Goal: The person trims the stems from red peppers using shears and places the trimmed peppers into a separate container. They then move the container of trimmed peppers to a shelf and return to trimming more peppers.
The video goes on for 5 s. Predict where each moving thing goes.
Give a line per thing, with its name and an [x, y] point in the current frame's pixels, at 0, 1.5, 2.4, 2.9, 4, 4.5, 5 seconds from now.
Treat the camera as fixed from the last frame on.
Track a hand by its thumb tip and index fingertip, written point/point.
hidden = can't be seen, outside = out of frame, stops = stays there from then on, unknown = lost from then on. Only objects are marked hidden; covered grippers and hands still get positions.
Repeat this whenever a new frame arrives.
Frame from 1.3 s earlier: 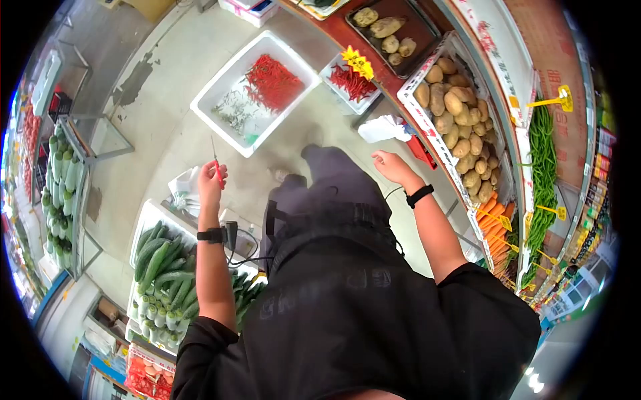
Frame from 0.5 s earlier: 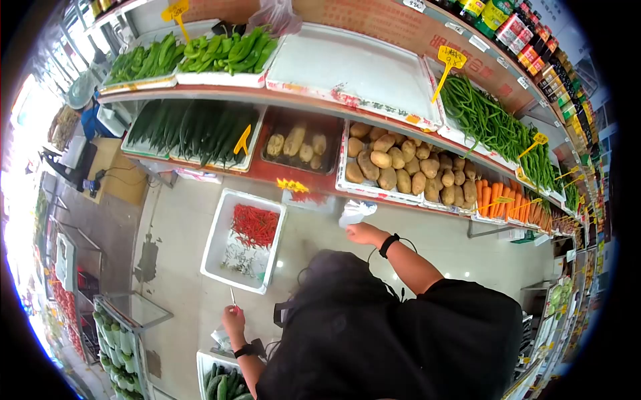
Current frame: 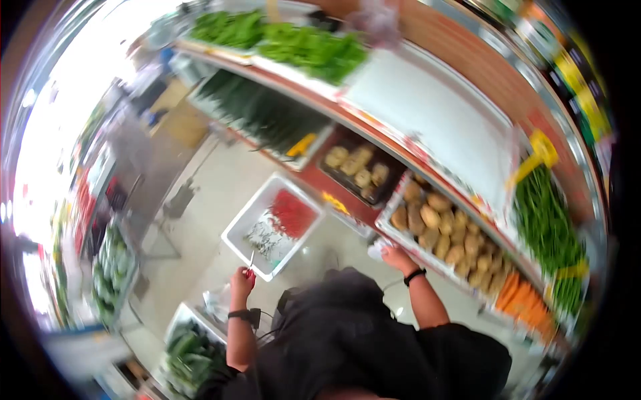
red-handled shears: [249, 269] [251, 271] [264, 258] [277, 243] [273, 241] stops
left hand: [253, 272]/[248, 270] [253, 272]/[253, 274] [259, 254]/[268, 253] [275, 243]/[279, 239] [271, 241]/[276, 239] stops
right hand: [384, 253]/[383, 250] [339, 230]/[337, 225] [303, 234]/[303, 235] [298, 222]/[299, 223] [299, 224]/[306, 223] [297, 228]/[300, 227] [296, 222]/[299, 222]

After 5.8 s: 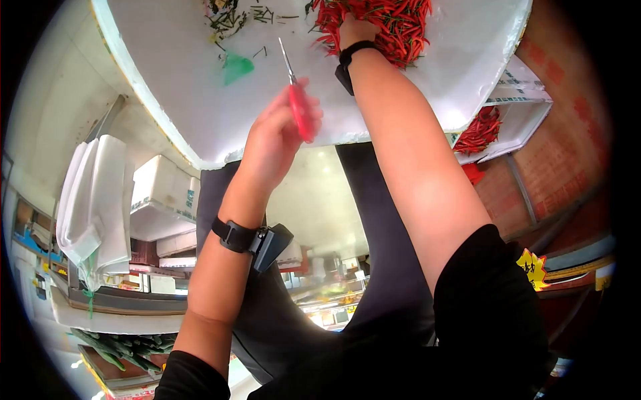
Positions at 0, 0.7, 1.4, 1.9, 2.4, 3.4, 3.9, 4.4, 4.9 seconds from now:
red-handled shears: [296, 95] [300, 93] [304, 91] [306, 89] [307, 88] [300, 86] [295, 83] [285, 83] [283, 95]
handful of red chili peppers: hidden hidden hidden hidden hidden hidden outside outside [387, 64]
right hand: [349, 13]/[358, 25] [383, 21]/[381, 25] [385, 39]/[390, 44] [384, 38]/[390, 36] [392, 14]/[393, 9] [376, 1]/outside [377, 0]/outside outside [368, 72]/[373, 75]

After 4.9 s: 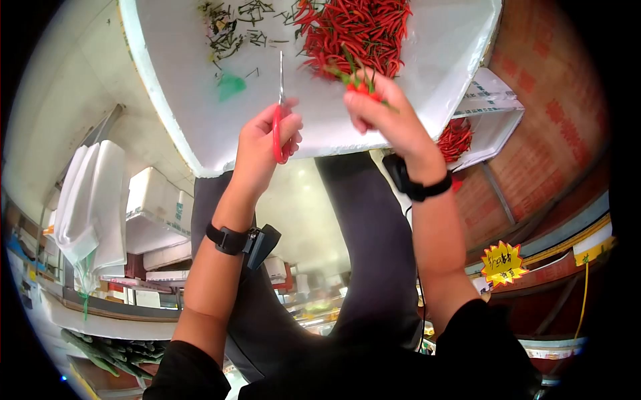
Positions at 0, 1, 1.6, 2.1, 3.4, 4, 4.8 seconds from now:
red-handled shears: [280, 112] [268, 174] [265, 175] [258, 177] [260, 154] [250, 155] [219, 134]
handful of red chili peppers: [363, 88] [311, 128] [300, 134] [290, 132] [285, 116] stops
left hand: [297, 116]/[298, 107] [268, 186]/[269, 159] [272, 182]/[271, 167] [264, 181]/[269, 172] [265, 158]/[270, 148] [253, 164]/[259, 147] [229, 133]/[231, 126]
right hand: [348, 95]/[352, 97] [290, 140]/[301, 128] [275, 143]/[286, 136] [266, 139]/[275, 134] [267, 124]/[278, 121] [269, 125]/[282, 108] [264, 122]/[267, 119]

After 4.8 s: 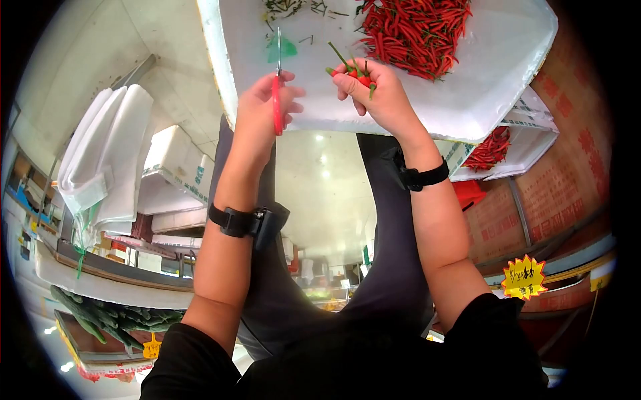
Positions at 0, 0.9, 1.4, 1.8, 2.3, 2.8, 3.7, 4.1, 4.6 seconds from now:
red-handled shears: [277, 85] [261, 82] [279, 85] [332, 100] [322, 93] [312, 87] [292, 74] [276, 66] [272, 63]
handful of red chili peppers: [358, 77] outside [343, 11] [388, 62] [363, 60] [345, 54] [350, 48] [341, 71] [350, 59]
left hand: [292, 84]/[290, 80] [273, 76]/[281, 72] [286, 88]/[283, 71] [334, 113]/[339, 84] [330, 99]/[331, 76] [321, 94]/[322, 73] [314, 69]/[308, 60] [299, 60]/[292, 53] [297, 54]/[286, 48]
right hand: [335, 79]/[336, 79] outside [323, 15]/[337, 14] [362, 56]/[370, 55] [343, 58]/[349, 55] [323, 53]/[329, 52] [337, 55]/[345, 46] [318, 85]/[329, 79] [337, 62]/[332, 58]

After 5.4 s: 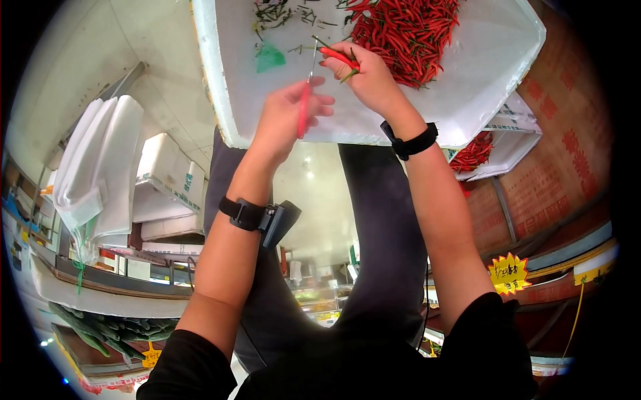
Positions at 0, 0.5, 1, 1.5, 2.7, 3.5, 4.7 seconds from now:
red-handled shears: [307, 92] [301, 97] [281, 82] [273, 77] [307, 99] [330, 92] [356, 95]
handful of red chili peppers: [340, 60] [335, 60] [337, 90] [343, 83] [325, 67] [495, 163] [492, 170]
left hand: [321, 96]/[322, 83] [316, 97]/[317, 90] [302, 79]/[289, 73] [296, 72]/[282, 67] [318, 103]/[318, 96] [347, 89]/[338, 79] [376, 97]/[363, 80]
right hand: [327, 61]/[327, 53] [324, 66]/[325, 59] [331, 95]/[332, 84] [340, 90]/[342, 79] [329, 70]/[334, 64] [493, 158]/[487, 156] [497, 163]/[498, 159]

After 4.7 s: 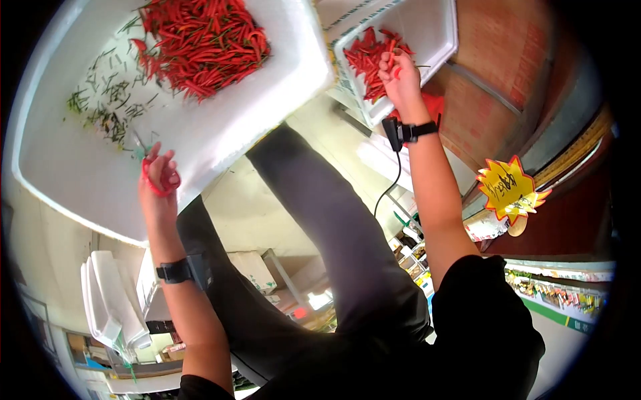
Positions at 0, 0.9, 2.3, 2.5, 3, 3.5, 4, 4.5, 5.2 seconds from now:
red-handled shears: [152, 168] [147, 185] [147, 184] [147, 185] [142, 192] [142, 192] [142, 195] [143, 191] [186, 214]
handful of red chili peppers: [397, 68] [134, 152] [135, 138] [134, 143] [128, 161] [129, 171] [137, 160] [289, 67] hidden
left hand: [159, 157]/[158, 144] [150, 190]/[144, 169] [150, 191]/[145, 175] [151, 193]/[142, 176] [143, 194]/[141, 178] [144, 196]/[143, 177] [141, 194]/[142, 181] [145, 182]/[145, 170] [191, 206]/[187, 195]
right hand: [395, 55]/[393, 50] [129, 157]/[128, 152] [134, 143]/[136, 138] [134, 146]/[136, 140] [129, 167]/[134, 160] [135, 172]/[137, 168] [137, 165]/[143, 161] [284, 67]/[280, 72] [405, 87]/[400, 85]

